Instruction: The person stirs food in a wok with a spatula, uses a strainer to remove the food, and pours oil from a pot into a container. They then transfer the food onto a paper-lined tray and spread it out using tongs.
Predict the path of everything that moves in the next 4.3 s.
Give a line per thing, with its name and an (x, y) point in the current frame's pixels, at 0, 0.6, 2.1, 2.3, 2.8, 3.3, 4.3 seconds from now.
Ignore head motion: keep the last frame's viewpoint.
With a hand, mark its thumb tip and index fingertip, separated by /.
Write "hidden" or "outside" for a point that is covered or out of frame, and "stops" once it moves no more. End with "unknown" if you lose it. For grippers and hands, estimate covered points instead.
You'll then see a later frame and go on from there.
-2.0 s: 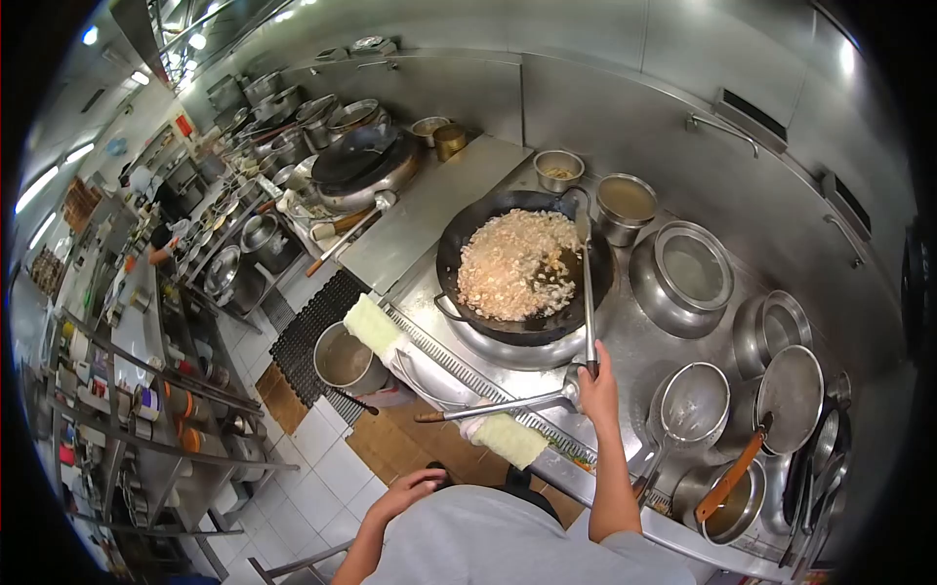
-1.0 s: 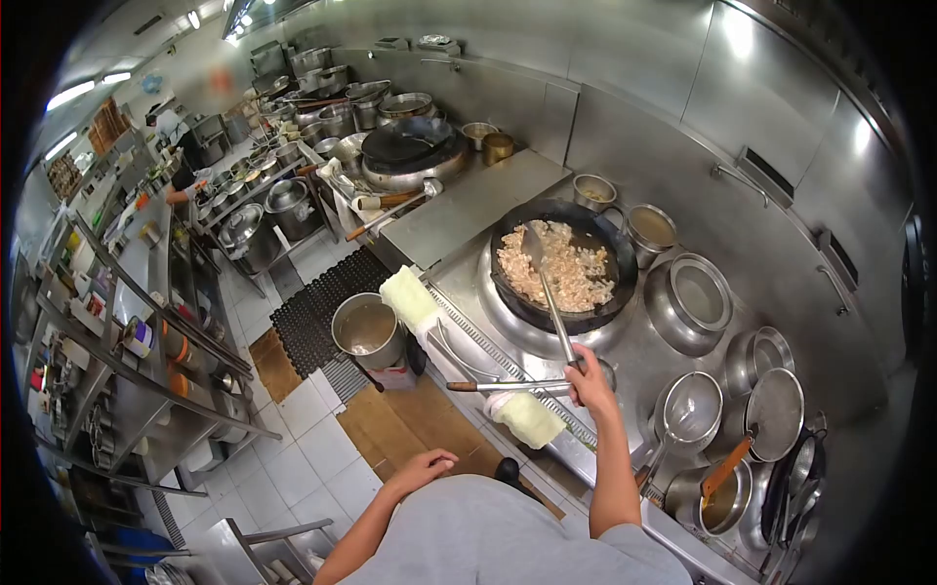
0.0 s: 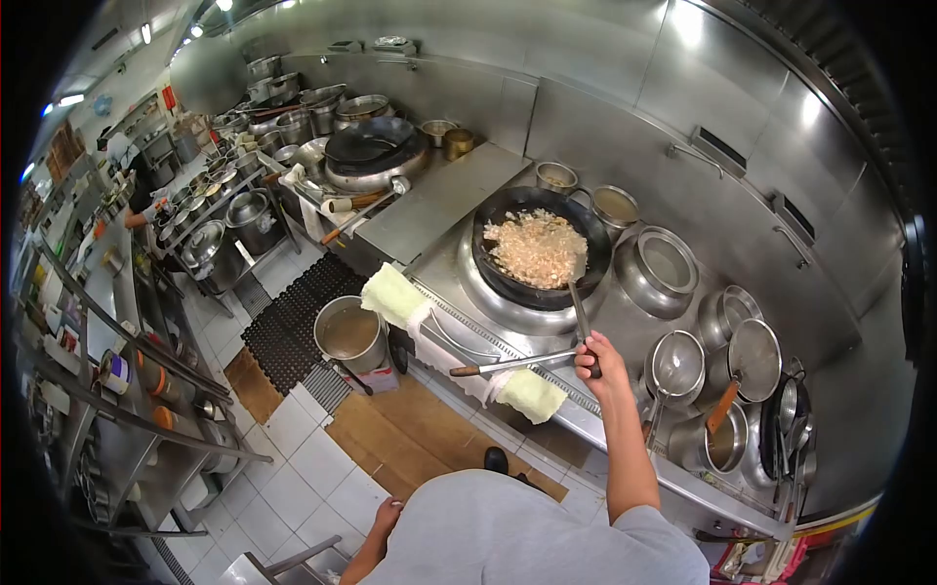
long metal wok spatula: (577, 304) (559, 290) (547, 263) (542, 253) (547, 236) (564, 232) (557, 268)
left hand: (403, 507)/(402, 501) (392, 528)/(390, 522) (414, 492)/(410, 491) (411, 488)/(409, 488) (406, 501)/(404, 498) (403, 491)/(401, 489) (402, 489)/(401, 485)
right hand: (589, 339)/(591, 330) (575, 348)/(579, 327) (567, 324)/(569, 304) (557, 304)/(560, 286) (553, 285)/(559, 268) (569, 284)/(577, 267) (577, 327)/(578, 311)

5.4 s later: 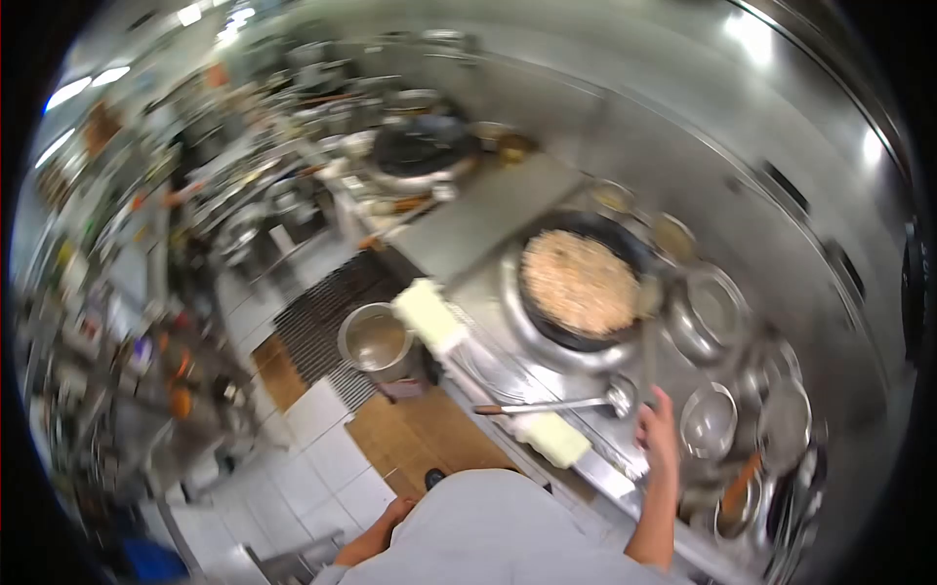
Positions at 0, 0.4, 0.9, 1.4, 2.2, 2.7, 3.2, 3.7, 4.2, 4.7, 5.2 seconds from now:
long metal wok spatula: (649, 351) (612, 358) (604, 331) (624, 303) (606, 334) (642, 353) (632, 350) (590, 325) (621, 318) (614, 311) (587, 302)
left hand: (418, 504)/(419, 506) (414, 487)/(415, 484) (410, 493)/(411, 494) (407, 510)/(405, 506) (412, 505)/(411, 503) (414, 492)/(410, 489) (408, 500)/(407, 497) (412, 508)/(410, 503) (412, 509)/(412, 504) (415, 515)/(411, 510) (410, 517)/(408, 514)
right hand: (644, 411)/(653, 389) (622, 421)/(623, 401) (607, 403)/(614, 379) (621, 357)/(631, 340) (641, 398)/(640, 372) (647, 425)/(652, 406) (634, 403)/(636, 391) (599, 401)/(607, 379) (620, 381)/(629, 360) (616, 352)/(619, 342) (596, 369)/(603, 349)

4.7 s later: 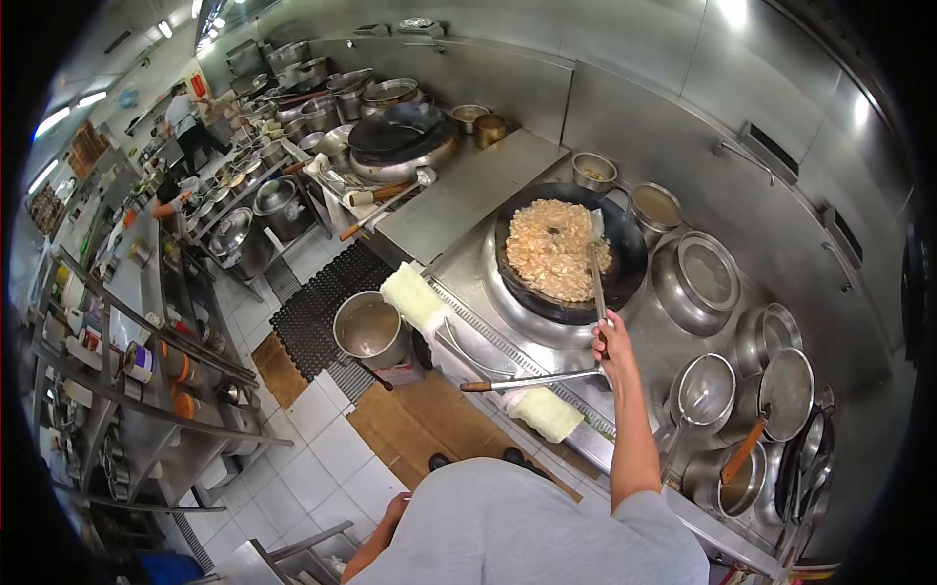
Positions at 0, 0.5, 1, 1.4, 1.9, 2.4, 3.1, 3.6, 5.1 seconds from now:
long metal wok spatula: (597, 281) (567, 272) (588, 311) (624, 328) (596, 330) (575, 301) (620, 310) (582, 296) (606, 319)
left hand: (417, 500)/(413, 496) (411, 503)/(410, 500) (414, 494)/(415, 491) (415, 498)/(415, 496) (419, 496)/(421, 495) (413, 496)/(409, 488) (398, 515)/(396, 508) (408, 498)/(405, 491) (413, 490)/(410, 487)
right hand: (601, 321)/(605, 312) (580, 340)/(587, 319) (614, 377)/(617, 356) (635, 388)/(640, 369) (625, 384)/(621, 371) (585, 365)/(595, 340) (614, 360)/(624, 343) (587, 375)/(598, 349) (646, 392)/(646, 365)

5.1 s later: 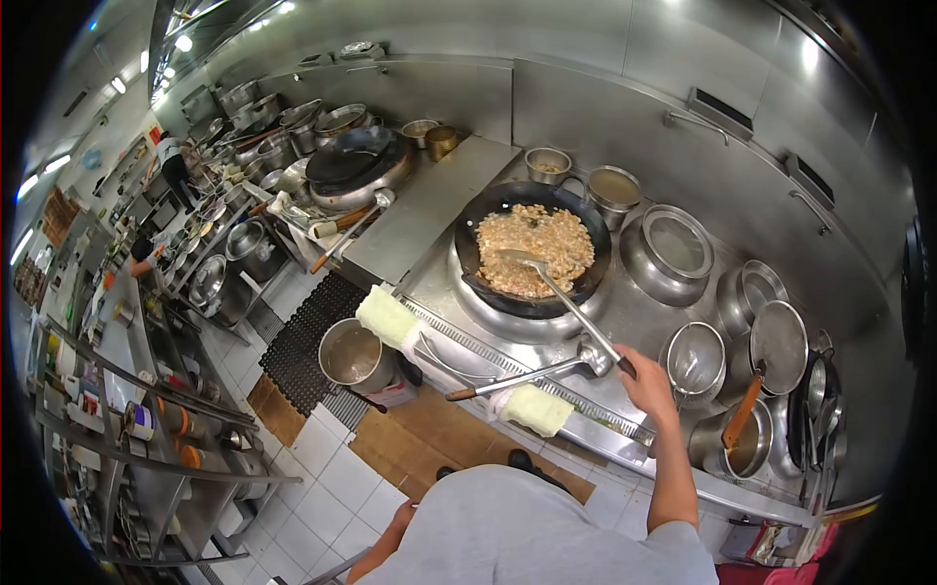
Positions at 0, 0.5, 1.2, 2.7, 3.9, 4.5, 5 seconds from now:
long metal wok spatula: (571, 307) (593, 312) (561, 322) (577, 274) (530, 259) (549, 315) (609, 301)
left hand: (421, 505)/(419, 503) (422, 492)/(421, 492) (427, 507)/(424, 504) (512, 430)/(515, 427) (404, 488)/(403, 488) (400, 466)/(403, 467) (409, 475)/(409, 475)
right hand: (625, 372)/(620, 345) (621, 391)/(622, 365) (578, 371)/(578, 352) (603, 334)/(605, 315) (558, 309)/(560, 285) (591, 401)/(594, 375) (601, 366)/(613, 349)

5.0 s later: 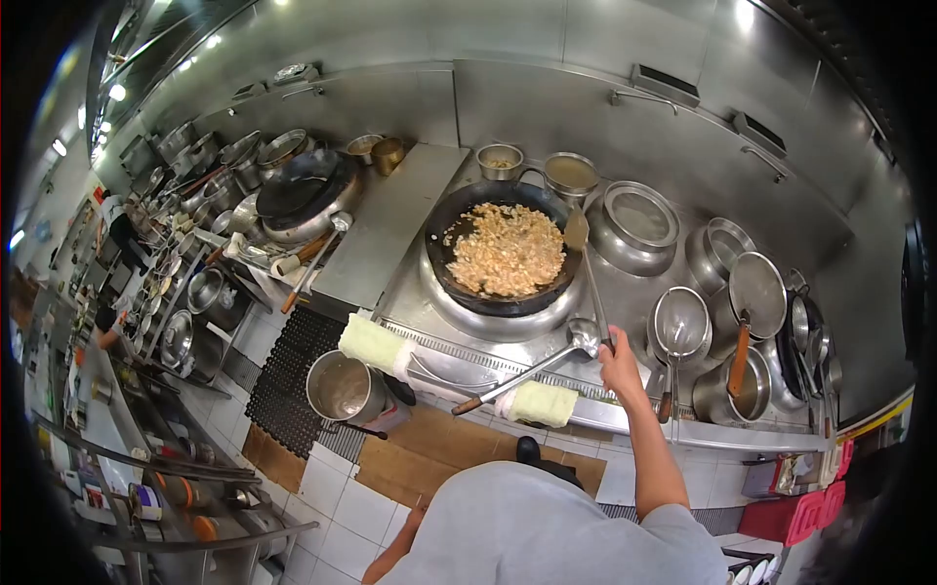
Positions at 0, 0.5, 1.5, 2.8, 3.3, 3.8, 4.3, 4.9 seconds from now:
long metal wok spatula: (593, 285) (561, 273) (607, 383) stops
fine mesh strainer with wire handle: (679, 325) (679, 325) (679, 325) (543, 197) (514, 209) (496, 242) (537, 191) (466, 241)
left hand: (430, 496)/(429, 496) (436, 507)/(435, 506) (477, 454)/(477, 459) (462, 520)/(460, 521) (449, 524)/(452, 527) (406, 505)/(407, 505) (451, 544)/(447, 540) (446, 542)/(441, 538)
right hand: (602, 349)/(609, 330) (592, 352)/(597, 325) (654, 421)/(660, 410) (600, 272)/(598, 256) (572, 305)/(568, 295) (577, 327)/(569, 313) (583, 261)/(583, 247) (568, 301)/(561, 282)

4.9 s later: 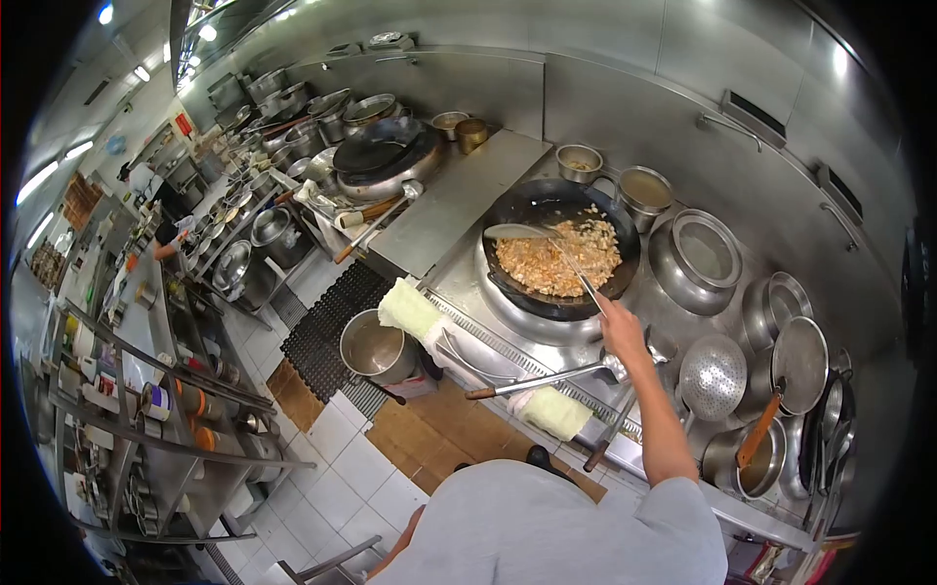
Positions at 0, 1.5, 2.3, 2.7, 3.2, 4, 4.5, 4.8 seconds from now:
fine mesh strainer with wire handle: (524, 234) (563, 266) (514, 253) (520, 247) (628, 213) (557, 215) (605, 207) (568, 220)
left hand: (421, 517)/(419, 512) (433, 494)/(430, 491) (428, 502)/(425, 495) (429, 499)/(426, 493) (429, 494)/(428, 493) (431, 497)/(431, 496) (435, 505)/(433, 501) (433, 510)/(429, 506)
right hand: (603, 317)/(601, 296) (639, 373)/(642, 349) (600, 356)/(599, 332) (597, 358)/(595, 338) (647, 307)/(654, 286) (607, 325)/(609, 299) (616, 292)/(621, 276) (593, 297)/(590, 288)

